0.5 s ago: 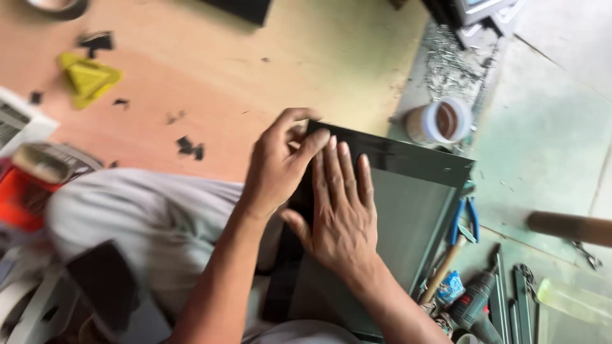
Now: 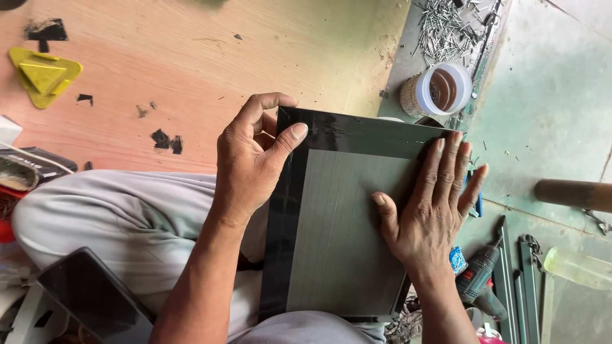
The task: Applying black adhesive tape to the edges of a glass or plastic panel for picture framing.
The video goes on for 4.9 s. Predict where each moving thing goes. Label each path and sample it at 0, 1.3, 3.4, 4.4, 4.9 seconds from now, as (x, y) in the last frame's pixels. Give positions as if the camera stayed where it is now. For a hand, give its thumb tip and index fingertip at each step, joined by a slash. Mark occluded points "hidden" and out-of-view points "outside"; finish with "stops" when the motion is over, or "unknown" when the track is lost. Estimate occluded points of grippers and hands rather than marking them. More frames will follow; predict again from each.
black-edged picture frame panel: (352, 222) (373, 225) (336, 282) (336, 282) (376, 280)
roll of black adhesive tape: hidden hidden (339, 180) (389, 307) (504, 271)
left hand: (305, 126)/(293, 103) (482, 166)/(472, 150) outside (349, 340)/(335, 305) (252, 230)/(237, 235)
right hand: (379, 190)/(445, 142) (440, 227)/(451, 230) (395, 151)/(394, 135) (368, 336)/(389, 325) unknown

